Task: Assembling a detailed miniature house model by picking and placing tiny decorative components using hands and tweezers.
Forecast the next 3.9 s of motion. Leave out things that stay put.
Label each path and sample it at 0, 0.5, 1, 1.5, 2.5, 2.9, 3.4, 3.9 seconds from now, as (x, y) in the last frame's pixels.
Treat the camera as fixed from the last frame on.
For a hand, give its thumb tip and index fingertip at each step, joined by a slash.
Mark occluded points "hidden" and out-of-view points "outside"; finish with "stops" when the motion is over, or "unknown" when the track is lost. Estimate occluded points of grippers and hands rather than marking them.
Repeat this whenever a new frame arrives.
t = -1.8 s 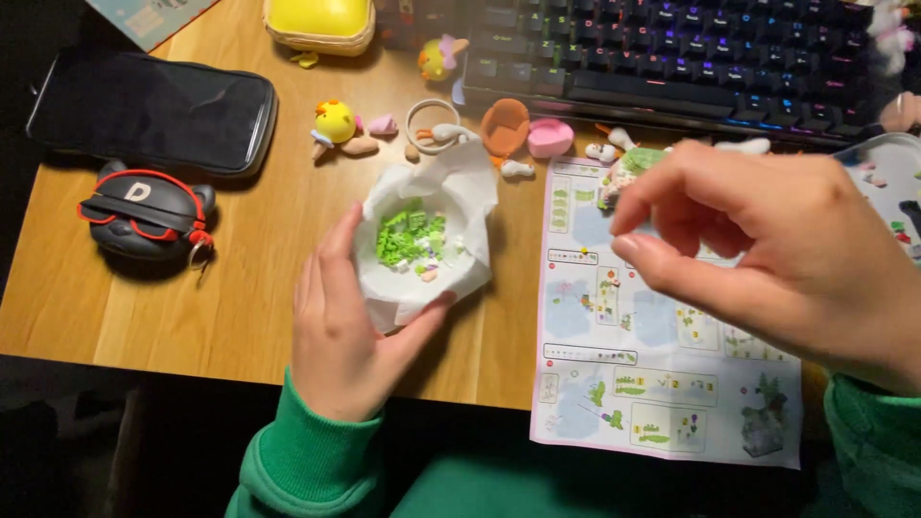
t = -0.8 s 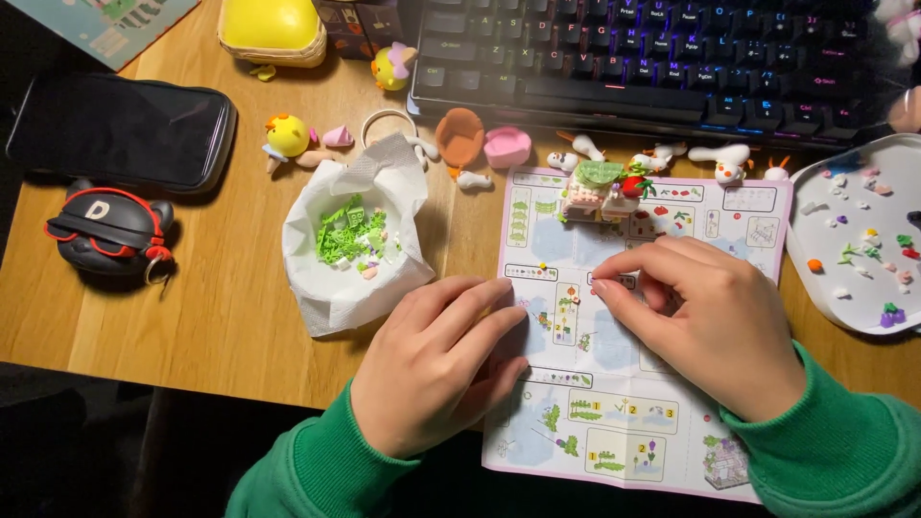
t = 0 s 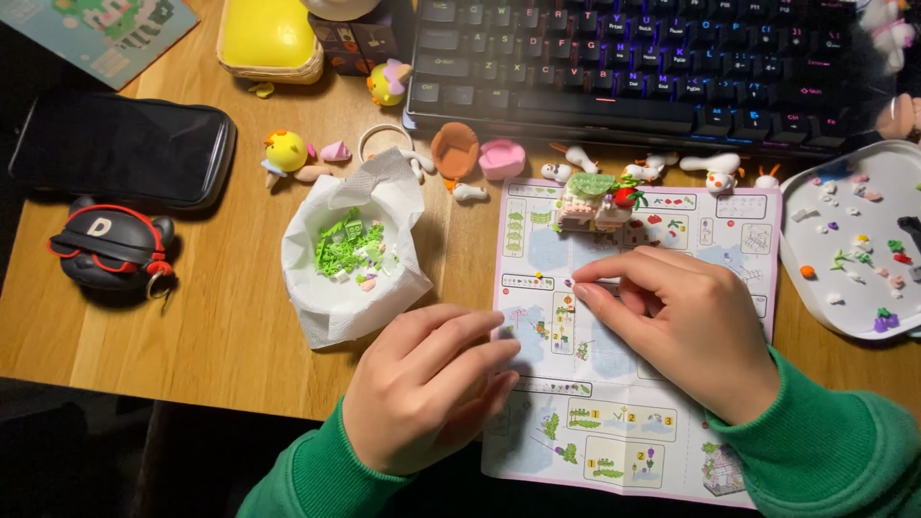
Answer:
tissue-lined bowl of tiny pieces: (353, 252) (346, 252) (361, 295) (382, 340) (367, 263) (367, 258) (370, 254) (382, 265)
left hand: (515, 369)/(509, 347) (390, 300)/(256, 212) (404, 357)/(285, 251) (424, 411)/(338, 286) (401, 325)/(285, 205) (403, 314)/(287, 201) (403, 314)/(292, 202) (409, 329)/(304, 214)
right hand: (583, 291)/(580, 283) (604, 321)/(596, 312) (499, 378)/(472, 351) (418, 351)/(430, 374) (610, 281)/(617, 269) (599, 270)/(608, 266) (591, 264)/(600, 259) (597, 272)/(607, 264)

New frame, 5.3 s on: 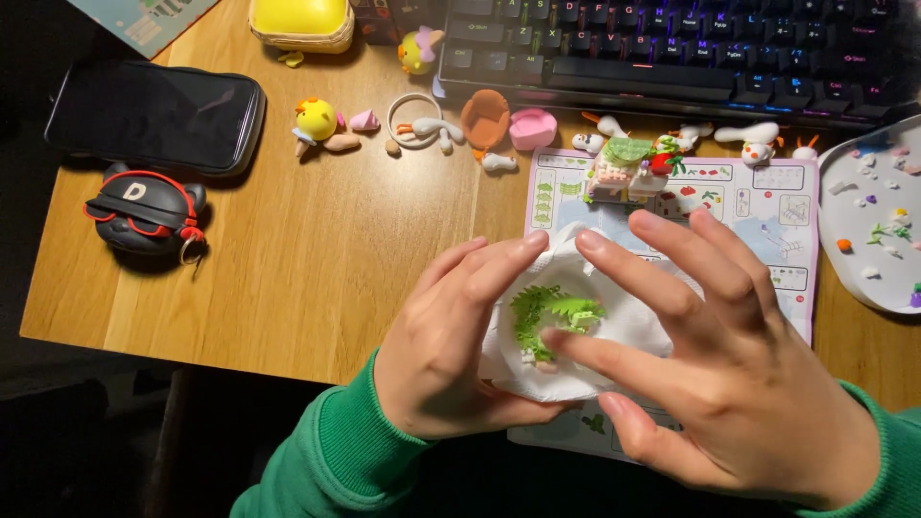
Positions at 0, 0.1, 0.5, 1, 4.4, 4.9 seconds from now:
tissue-lined bowl of tiny pieces: (558, 319) (558, 319) (565, 326) (567, 325) (385, 213) (385, 213)
left hand: (572, 405)/(527, 250) (573, 403)/(525, 248) (581, 410)/(537, 254) (579, 416)/(539, 259) (364, 282)/(278, 175) (519, 318)/(514, 294)
right hand: (604, 397)/(550, 337) (623, 397)/(575, 358) (607, 398)/(560, 339) (591, 402)/(548, 339) outside (907, 272)/(911, 261)

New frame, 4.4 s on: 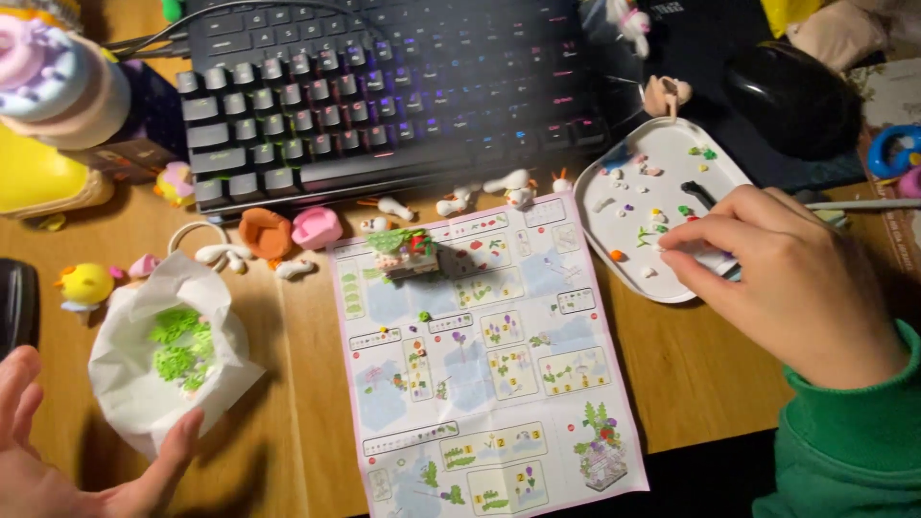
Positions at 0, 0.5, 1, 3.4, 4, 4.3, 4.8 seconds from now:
tissue-lined bowl of tiny pieces: (173, 354) (173, 354) (173, 354) hidden (154, 363) stops
left hand: (187, 423)/(28, 360) (286, 450)/(276, 426) (352, 411)/(338, 401) unknown
right hand: (673, 251)/(676, 241) (680, 248)/(681, 238) (599, 310)/(601, 294) (741, 200)/(732, 178) (700, 137)/(697, 131) (642, 224)/(634, 206) (443, 354)/(432, 347)

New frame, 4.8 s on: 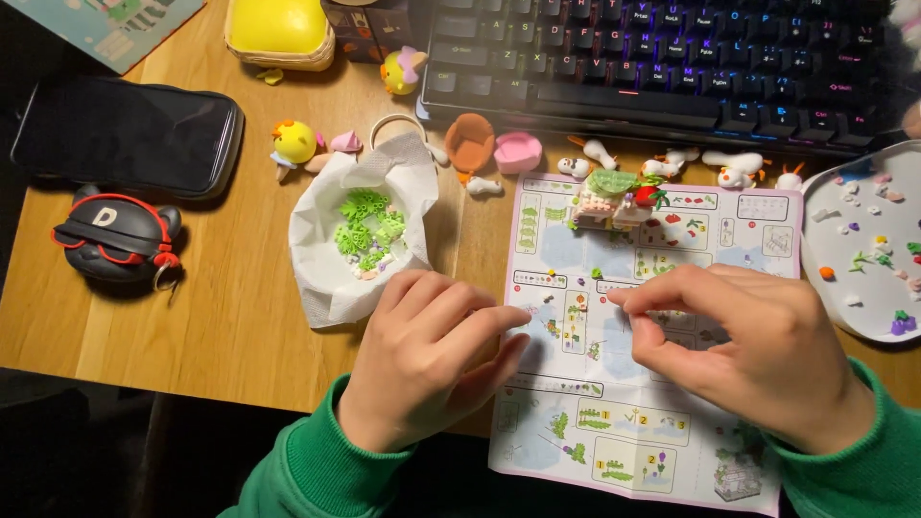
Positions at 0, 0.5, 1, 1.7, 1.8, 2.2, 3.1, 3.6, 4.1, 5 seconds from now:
tiny orange round piece: (826, 272) (826, 272) (826, 272) (833, 268) (828, 286) (770, 326) (597, 300) (605, 301) stops
left hand: (525, 327)/(518, 318) (522, 331)/(523, 319) (527, 341)/(533, 320) (529, 329)/(527, 320) (529, 331)/(527, 321) (527, 331)/(527, 320) (524, 335)/(528, 321) (530, 334)/(532, 320) stops
right hand: (639, 319)/(633, 308) (627, 325)/(625, 311) (866, 279)/(866, 265) (845, 277)/(845, 260) (843, 296)/(827, 277) (795, 323)/(745, 333) (600, 305)/(617, 289) (623, 310)/(638, 289) outside outside

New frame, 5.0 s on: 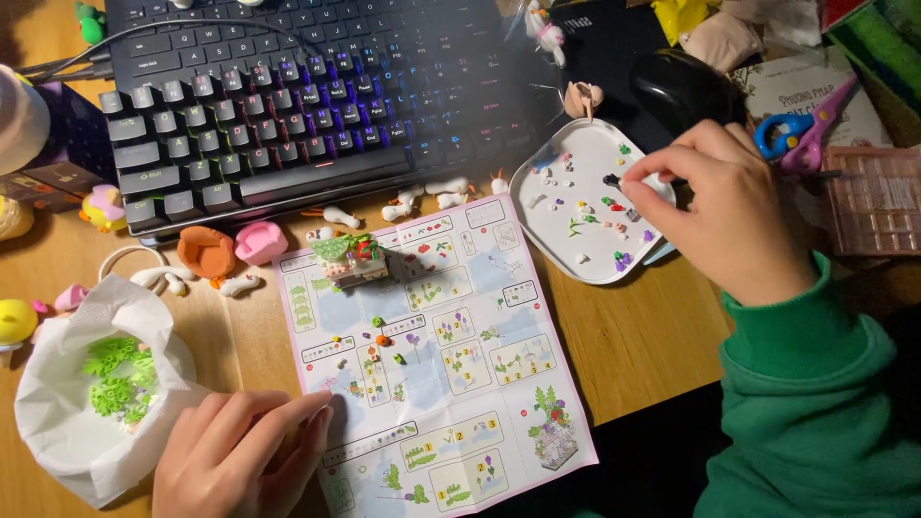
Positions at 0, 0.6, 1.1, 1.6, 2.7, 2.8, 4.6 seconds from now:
tiny pink piece: (632, 214) (615, 224) (516, 310) (415, 340) stops
left hand: (322, 403)/(319, 393) (325, 416)/(316, 401) (323, 417)/(316, 405) (326, 421)/(317, 407) (308, 418)/(302, 414) (310, 418)/(304, 414) (67, 409)/(49, 416)
right hand: (631, 188)/(634, 182) (625, 233)/(629, 217) (521, 312)/(533, 296) (633, 233)/(638, 222) (424, 313)/(421, 304) (452, 300)/(448, 289) (560, 265)/(553, 261)

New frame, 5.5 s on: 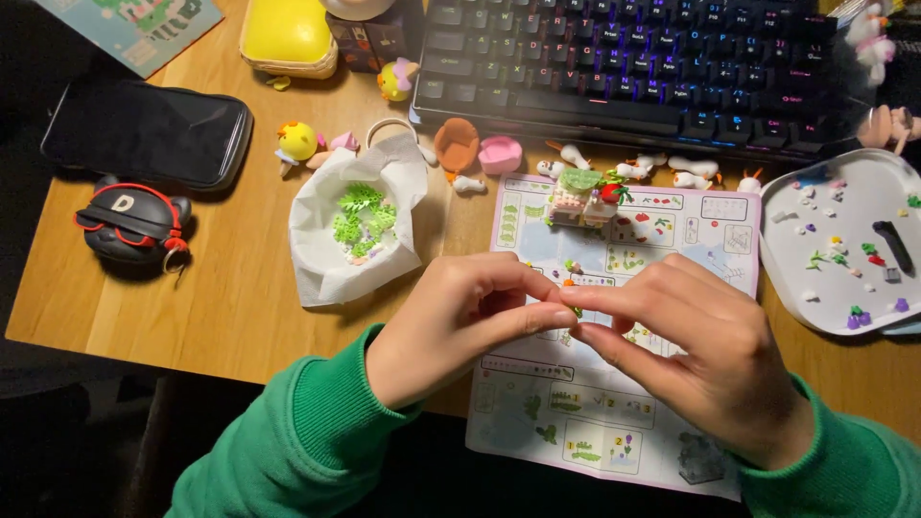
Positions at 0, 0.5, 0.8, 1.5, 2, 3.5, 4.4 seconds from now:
light green leaf piece: (573, 311) (637, 276) (623, 265) (619, 271) (617, 263) (617, 263) hidden
left hand: (563, 317)/(564, 318) (519, 273)/(520, 262) (501, 275)/(513, 256) (496, 273)/(494, 267) (499, 276)/(487, 251) (501, 274)/(490, 257) (513, 290)/(525, 263)
right hand: (578, 333)/(566, 299) (637, 288)/(644, 266) (633, 277)/(628, 254) (615, 292)/(639, 268) (667, 271)/(674, 272) (632, 354)/(624, 328) (584, 321)/(559, 284)

